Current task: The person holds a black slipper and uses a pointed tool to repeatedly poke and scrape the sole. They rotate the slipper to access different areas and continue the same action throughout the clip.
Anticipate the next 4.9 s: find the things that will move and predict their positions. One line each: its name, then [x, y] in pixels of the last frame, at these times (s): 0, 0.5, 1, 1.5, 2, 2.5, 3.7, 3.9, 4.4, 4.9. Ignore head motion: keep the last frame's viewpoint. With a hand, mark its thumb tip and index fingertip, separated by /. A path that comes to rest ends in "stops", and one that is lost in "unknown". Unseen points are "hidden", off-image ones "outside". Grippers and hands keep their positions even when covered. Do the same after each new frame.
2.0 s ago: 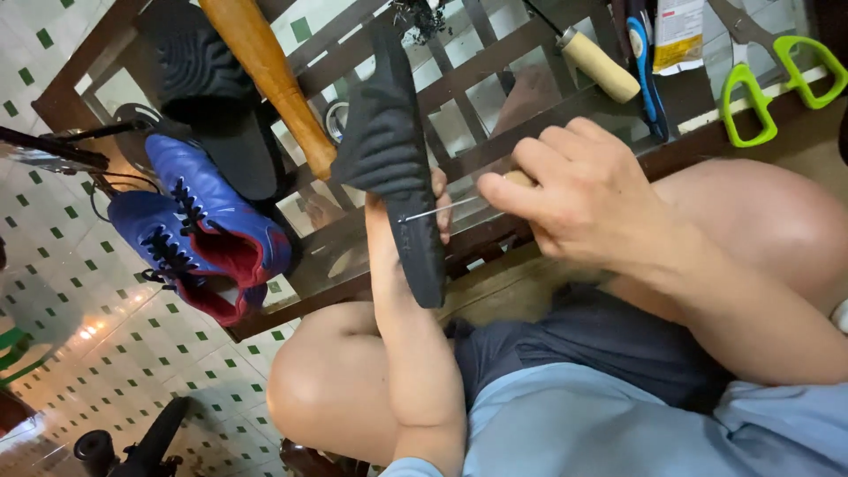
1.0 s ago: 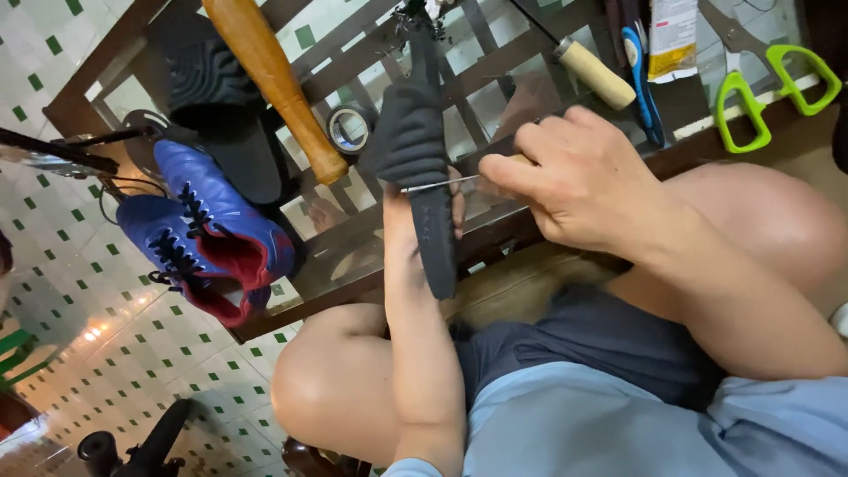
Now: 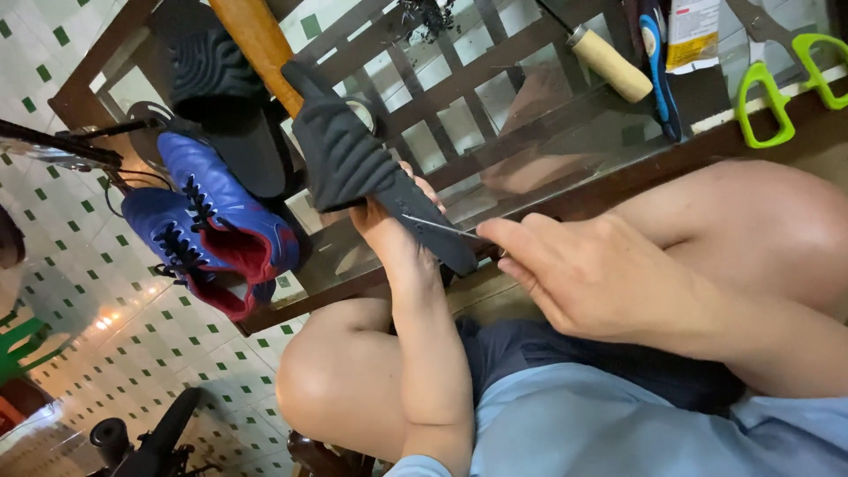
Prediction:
black slide slipper: [364, 170] [360, 172] [359, 169] [361, 173] [365, 173] [382, 167] [373, 165] stops
left hand: [417, 170]/[438, 170] [410, 171]/[431, 170] [401, 171]/[423, 169] [397, 177]/[419, 175] [388, 181]/[411, 176] [387, 179]/[408, 172] [378, 171]/[392, 160] [379, 173]/[394, 161] [384, 178]/[398, 163] [386, 181]/[398, 164]

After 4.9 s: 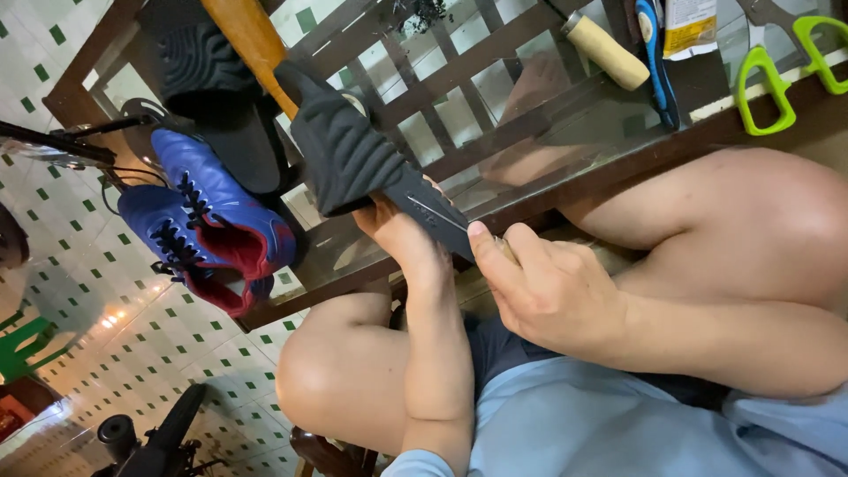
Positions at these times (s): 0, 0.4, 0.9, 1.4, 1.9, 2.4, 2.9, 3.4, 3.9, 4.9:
black slide slipper: [366, 164] [368, 163] [342, 165] [340, 165] [342, 163] [345, 167] [397, 151] [414, 156] [378, 159] [423, 141]
wooden-handled awl with thin silver needle: [476, 235] [471, 230] [473, 251] [472, 249] [474, 247] [474, 245] [485, 208] [498, 223] [527, 48] [562, 93]
pale-handled tool with dark shaft: [592, 41] [592, 41] [592, 41] [592, 41] [592, 41] [592, 41] [592, 41] [592, 41] [592, 41] [620, 22]
left hand: [380, 177]/[393, 159] [368, 173]/[379, 154] [349, 171]/[360, 150] [352, 167]/[364, 146] [358, 169]/[370, 144] [365, 168]/[376, 141] [404, 205]/[444, 158] [409, 191]/[461, 184] [380, 189]/[429, 175] [437, 176]/[397, 158]
right hand: [499, 264]/[475, 223] [499, 262]/[468, 221] [496, 277]/[474, 239] [493, 275]/[473, 241] [490, 271]/[475, 236] [488, 273]/[474, 232] [507, 246]/[483, 194] [536, 259]/[492, 207] [531, 66]/[533, 47] [603, 24]/outside

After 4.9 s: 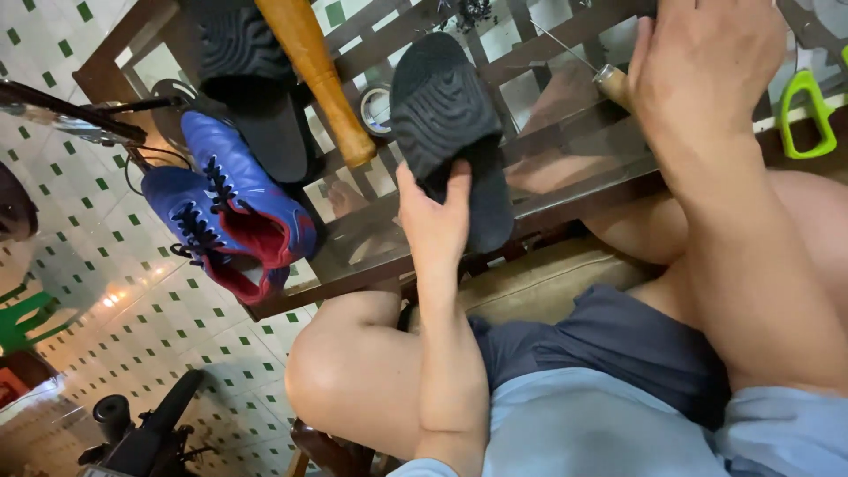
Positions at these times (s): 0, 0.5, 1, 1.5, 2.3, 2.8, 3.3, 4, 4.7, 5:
wooden-handled awl with thin silver needle: [608, 81] [608, 81] [608, 81] [630, 64] [639, 65] stops
pale-handled tool with dark shaft: [670, 24] [681, 16] hidden hidden [562, 112] [549, 128] [554, 131] [532, 150] stops
left hand: [464, 172]/[424, 152] [83, 153]/[46, 149] [212, 219]/[165, 208] [308, 165]/[279, 147] [451, 175]/[421, 151] [91, 140]/outside [288, 181]/[246, 171] [125, 167]/[44, 196] [346, 171]/[301, 153] [473, 186]/[404, 143]
right hand: [647, 26]/outside [701, 32]/[722, 28] [638, 108]/[697, 79] [641, 74]/[676, 57] [531, 137]/[549, 91] [529, 147]/[541, 94] [533, 145]/[543, 94] [514, 165]/[512, 122] [512, 161]/[513, 116] [508, 162]/[504, 124]

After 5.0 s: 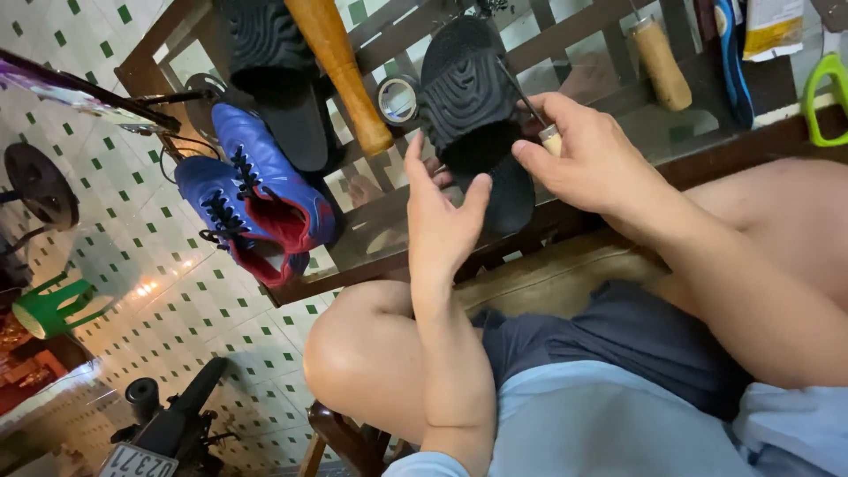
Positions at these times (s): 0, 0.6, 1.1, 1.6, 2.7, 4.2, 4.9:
black slide slipper: [473, 122] [474, 111] [447, 132] [413, 141] [401, 150] [403, 150] [414, 144]
pale-handled tool with dark shaft: [547, 134] [562, 132] [545, 188] [521, 225] [515, 232] [519, 232] [524, 227]
left hand: [486, 176]/[417, 133] [478, 155]/[433, 120] [446, 160]/[467, 150] [432, 163]/[444, 137] [432, 173]/[428, 148] [427, 179]/[436, 168] [423, 168]/[448, 168]
right hand: [521, 151]/[518, 113] [530, 180]/[520, 90] [523, 202]/[511, 165] [535, 251]/[517, 213] [540, 250]/[524, 216] [540, 253]/[530, 228] [542, 247]/[534, 223]

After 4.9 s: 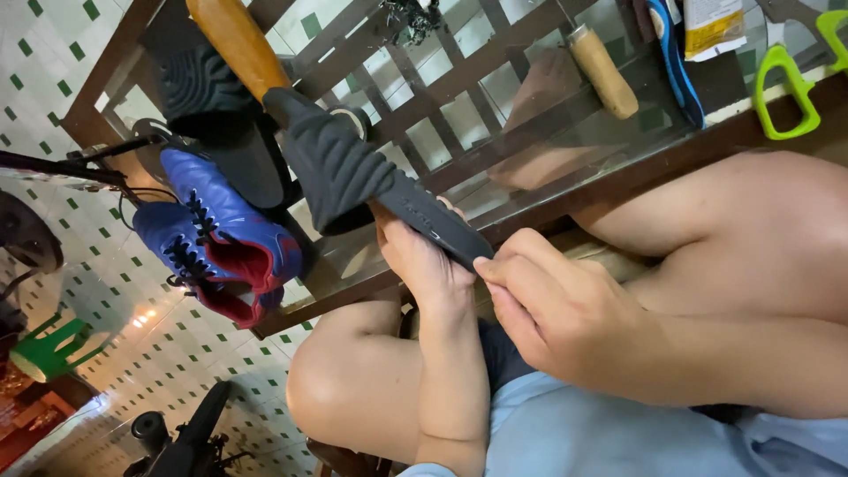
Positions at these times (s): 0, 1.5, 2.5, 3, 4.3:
black slide slipper: [363, 183] [357, 165] [372, 158] stops
pale-handled tool with dark shaft: [474, 265] [474, 244] [476, 228] [478, 233] [472, 226]
left hand: [380, 199]/[406, 195] [398, 187]/[399, 179] [404, 192]/[413, 180] [402, 189]/[409, 176] [390, 181]/[402, 173]
right hand: [495, 283]/[482, 263] [495, 262]/[481, 241] [496, 253]/[483, 230] [496, 254]/[483, 235] [489, 247]/[478, 228]

